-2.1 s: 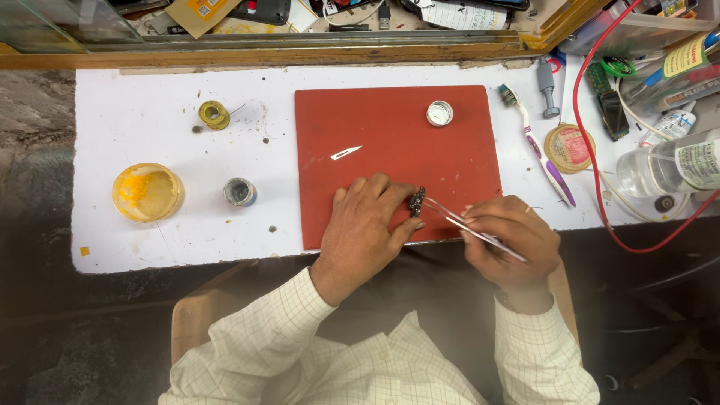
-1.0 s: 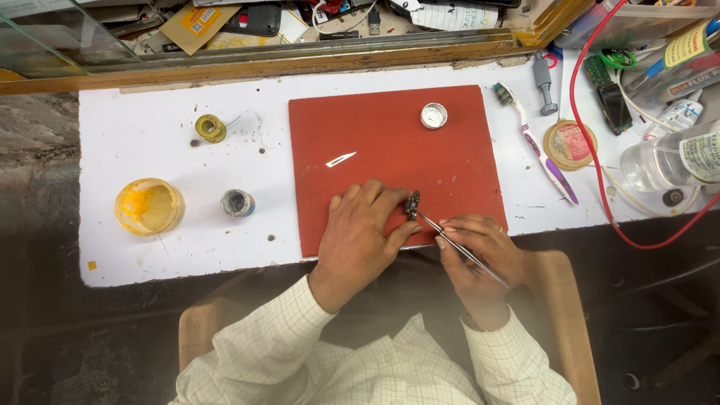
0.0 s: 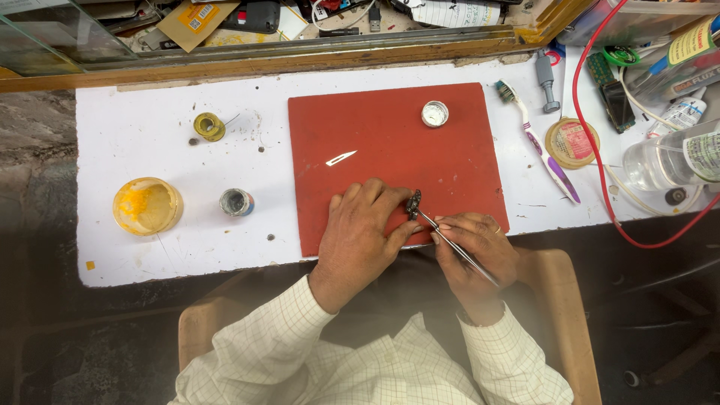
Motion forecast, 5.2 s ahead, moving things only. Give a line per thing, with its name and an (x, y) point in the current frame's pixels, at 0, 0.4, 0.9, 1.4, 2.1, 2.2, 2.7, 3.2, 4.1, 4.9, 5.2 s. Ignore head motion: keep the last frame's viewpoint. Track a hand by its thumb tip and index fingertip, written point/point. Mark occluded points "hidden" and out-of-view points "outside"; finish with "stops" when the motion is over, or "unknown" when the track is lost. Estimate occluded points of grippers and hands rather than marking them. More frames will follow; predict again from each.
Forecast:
metal curved tweezers: (458, 249) (457, 249) (458, 249) (457, 248) (459, 246) (458, 245) (457, 249) (457, 248) (461, 249) (484, 253) (462, 257)
left hand: (417, 226)/(407, 195) (417, 228)/(407, 197) (417, 228)/(407, 197) (416, 226)/(406, 197) (416, 226)/(406, 196) (416, 226)/(406, 196) (417, 226)/(405, 196) (418, 228)/(406, 197) (411, 226)/(406, 196) (405, 222)/(400, 187) (407, 217)/(398, 184)
right hand: (435, 230)/(444, 225) (434, 230)/(442, 225) (434, 231)/(443, 226) (433, 229)/(441, 225) (437, 228)/(446, 223) (437, 228)/(445, 223) (433, 230)/(442, 223) (435, 229)/(442, 224) (438, 232)/(449, 227) (459, 240)/(471, 231) (442, 237)/(440, 222)

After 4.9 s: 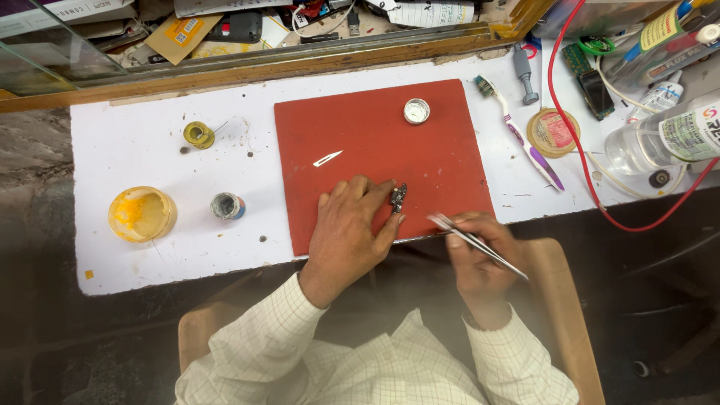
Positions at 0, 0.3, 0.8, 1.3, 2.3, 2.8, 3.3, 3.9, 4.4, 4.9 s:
metal curved tweezers: (479, 246) (457, 251) (511, 235) (510, 237) (386, 262) (348, 262) (390, 221) (436, 215) (475, 220) (470, 235)
round yellow flux jar: (142, 214) (142, 214) (142, 214) (142, 214) (231, 250) (282, 280) (270, 259) (143, 214) stops
left hand: (398, 219)/(392, 184) (401, 214)/(389, 182) (396, 209)/(387, 205) (398, 207)/(390, 200) (278, 247)/(213, 223) (323, 267)/(275, 240) (310, 253)/(250, 226) (193, 202)/(108, 193) (382, 218)/(378, 208) (399, 209)/(396, 203)
right hand: (453, 235)/(464, 224) (436, 232)/(434, 217) (497, 221)/(499, 193) (490, 227)/(508, 219) (366, 260)/(371, 252) (329, 257)/(329, 255) (387, 227)/(388, 211) (431, 220)/(435, 204) (460, 219)/(473, 214) (455, 235)/(466, 230)

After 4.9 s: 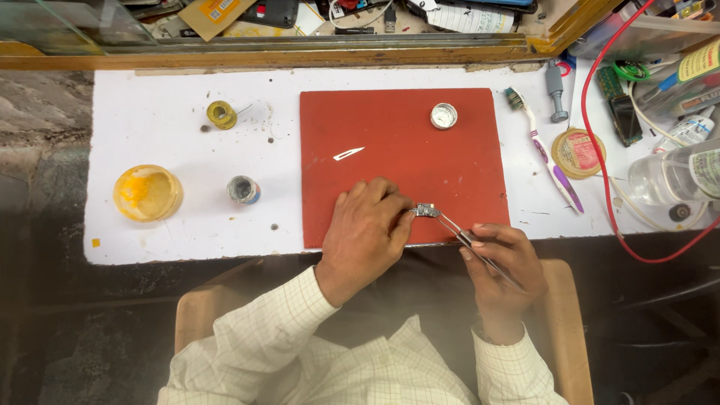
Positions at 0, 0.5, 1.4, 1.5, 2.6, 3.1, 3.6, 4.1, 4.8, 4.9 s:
metal curved tweezers: (479, 252) (473, 254) (464, 255) (464, 255) (460, 255) (477, 258) (498, 245) (498, 207) (487, 197) (487, 198)
right hand: (463, 250)/(476, 246) (460, 253)/(468, 254) (455, 251)/(459, 252) (455, 252)/(458, 253) (453, 253)/(452, 255) (464, 252)/(476, 252) (492, 241)/(496, 233) (497, 196)/(492, 202) (481, 188)/(478, 199) (480, 188)/(478, 199)

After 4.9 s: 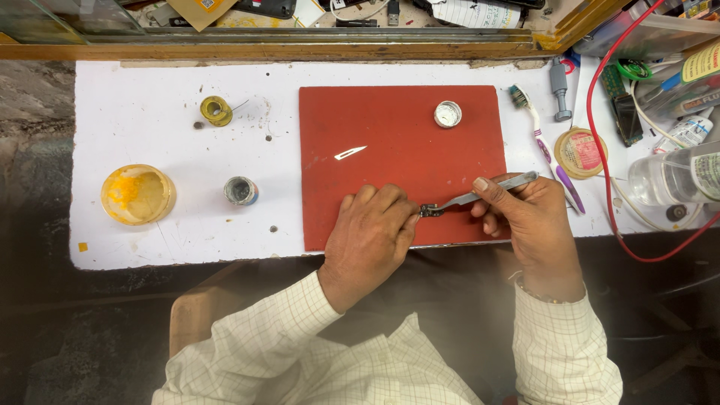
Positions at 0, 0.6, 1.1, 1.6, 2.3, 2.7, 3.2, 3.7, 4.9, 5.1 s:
metal curved tweezers: (487, 192) (487, 193) (515, 217) (480, 253) (457, 254) (455, 254) (453, 254) (452, 253) (466, 256) (477, 258)
right hand: (480, 183)/(478, 194) (482, 183)/(478, 192) (522, 208)/(513, 204) (474, 256)/(480, 241) (450, 253)/(458, 243) (448, 252)/(456, 244) (446, 250)/(453, 242) (443, 247)/(451, 239) (456, 252)/(464, 242) (466, 253)/(477, 242)

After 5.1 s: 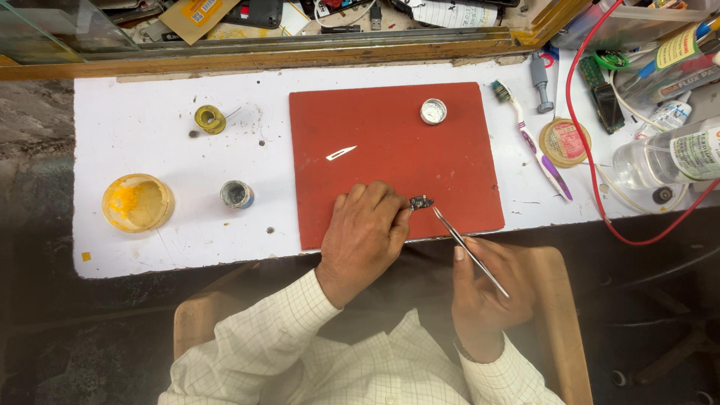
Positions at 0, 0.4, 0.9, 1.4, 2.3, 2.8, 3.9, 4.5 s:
metal curved tweezers: (471, 254) (503, 258) (539, 265) (549, 268) (513, 250) (472, 250) (465, 251) (464, 249)
small dark circuit board: (417, 202) (414, 201) (409, 193) (406, 189) (410, 210) hidden (412, 216) (412, 215)
left hand: (404, 212)/(401, 211) (402, 210)/(398, 208) (398, 201)/(396, 195) (386, 205)/(381, 190) (392, 219)/(387, 212) unknown
right hand: (461, 249)/(471, 238) (493, 252)/(504, 243) (533, 258)/(537, 249) (554, 260)/(543, 261) (501, 247)/(510, 234) (457, 246)/(466, 236) (448, 243)/(455, 234) (448, 242)/(454, 233)

